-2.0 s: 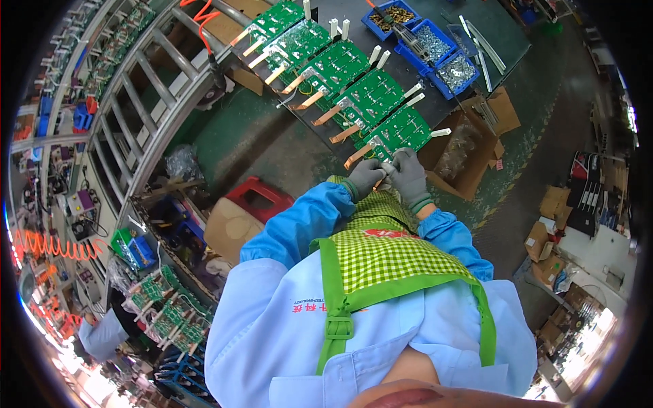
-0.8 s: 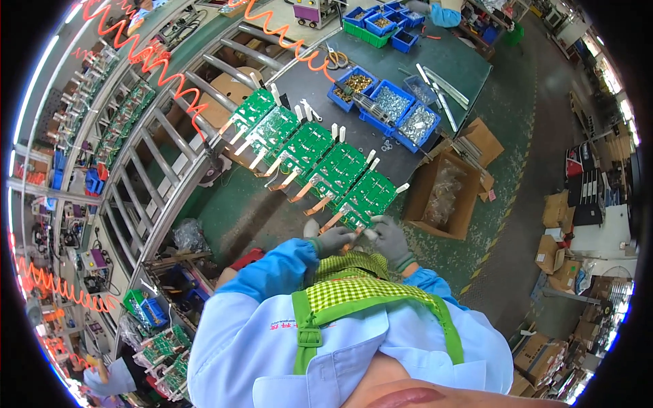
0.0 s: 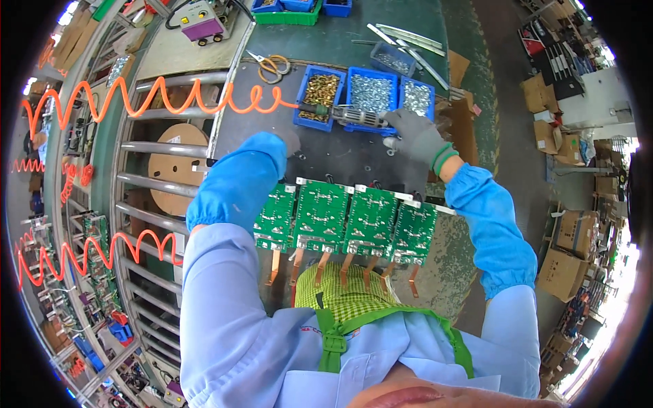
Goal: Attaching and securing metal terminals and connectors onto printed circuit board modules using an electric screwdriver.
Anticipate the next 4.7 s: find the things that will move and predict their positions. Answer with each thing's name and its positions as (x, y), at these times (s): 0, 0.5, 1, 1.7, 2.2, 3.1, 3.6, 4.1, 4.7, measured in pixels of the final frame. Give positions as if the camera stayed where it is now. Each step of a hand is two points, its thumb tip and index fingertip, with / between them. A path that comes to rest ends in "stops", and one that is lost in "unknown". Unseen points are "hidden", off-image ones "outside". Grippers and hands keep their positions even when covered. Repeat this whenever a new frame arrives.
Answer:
grey power screwdriver with orange coiled hose: (352, 116) (337, 118) (435, 54) (375, 336) (296, 304) (281, 323) (278, 314) (281, 316) (357, 343)
small silver wrench: hidden hidden (270, 112) (292, 256) (311, 243) (324, 251) (320, 251) (321, 252) (332, 257)
left hand: (288, 150)/(288, 148) (290, 146)/(290, 143) (254, 162)/(264, 129) (290, 271)/(293, 261) (302, 236)/(307, 228) (306, 237)/(317, 231) (307, 235)/(317, 230) (306, 235)/(317, 230) (328, 244)/(333, 235)
right hand: (387, 140)/(386, 117) (354, 131)/(345, 102) (411, 98)/(406, 69) (364, 319)/(317, 267) (290, 286)/(274, 237) (278, 292)/(271, 260) (275, 290)/(276, 256) (280, 290)/(278, 256) (358, 315)/(361, 267)

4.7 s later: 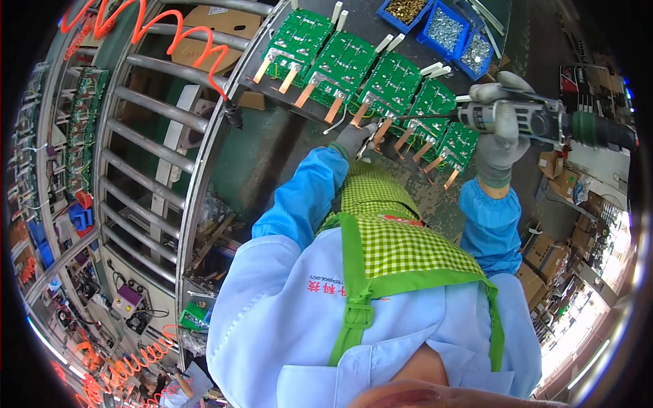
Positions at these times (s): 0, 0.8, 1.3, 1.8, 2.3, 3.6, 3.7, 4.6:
grey power screwdriver with orange coiled hose: (520, 119) (505, 107) (503, 106) (540, 128) (524, 134) (535, 137) (545, 151) (538, 150)
small silver wrench: (364, 148) (377, 148) (376, 148) (370, 151) (392, 156) (383, 153) (386, 151) (409, 164)
left hand: (374, 126)/(378, 122) (383, 122)/(391, 125) (384, 119)/(393, 125) (382, 128)/(387, 132) (399, 129)/(408, 132) (393, 132)/(398, 134) (390, 142)/(394, 144) (411, 138)/(418, 138)
right hand: (506, 106)/(505, 73) (481, 97)/(483, 71) (483, 95)/(483, 69) (530, 115)/(527, 82) (512, 123)/(515, 94) (523, 129)/(526, 102) (536, 144)/(537, 110) (524, 146)/(526, 113)

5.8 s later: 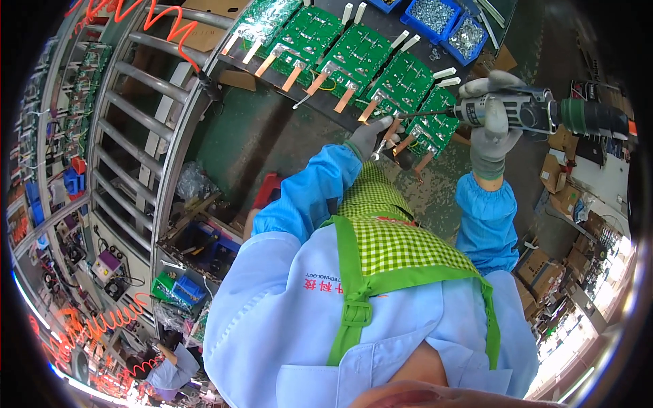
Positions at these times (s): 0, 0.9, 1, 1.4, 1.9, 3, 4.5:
grey power screwdriver with orange coiled hose: (513, 111) (521, 156) (525, 157) (521, 156) (521, 157) (543, 172) (529, 156)
small silver wrench: (380, 149) (381, 164) (390, 164) (387, 163) (387, 160) (391, 168) (404, 164)
left hand: (387, 118)/(397, 121) (400, 139)/(406, 143) (401, 138)/(406, 142) (400, 135)/(407, 141) (397, 134)/(404, 137) (400, 151)/(403, 148) (414, 142)/(421, 141)
right hand: (494, 98)/(495, 66) (506, 146)/(516, 116) (507, 144)/(515, 114) (503, 142)/(513, 111) (501, 148)/(506, 123) (531, 167)/(537, 133) (504, 153)/(516, 132)

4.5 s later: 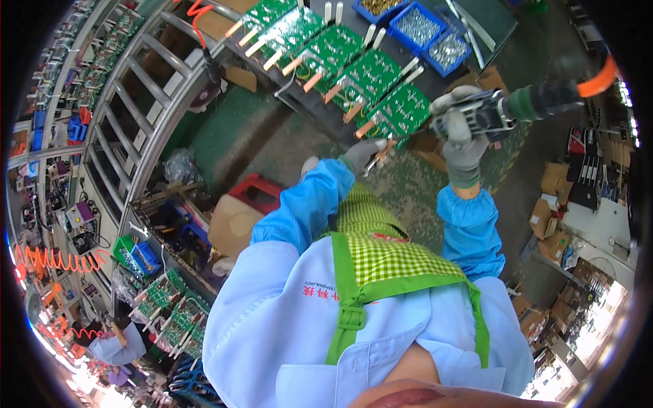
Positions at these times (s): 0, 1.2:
grey power screwdriver with orange coiled hose: (480, 114) (406, 14)
left hand: (383, 142)/(392, 145) (350, 16)/(350, 18)
right hand: (450, 111)/(462, 91) (417, 26)/(422, 12)

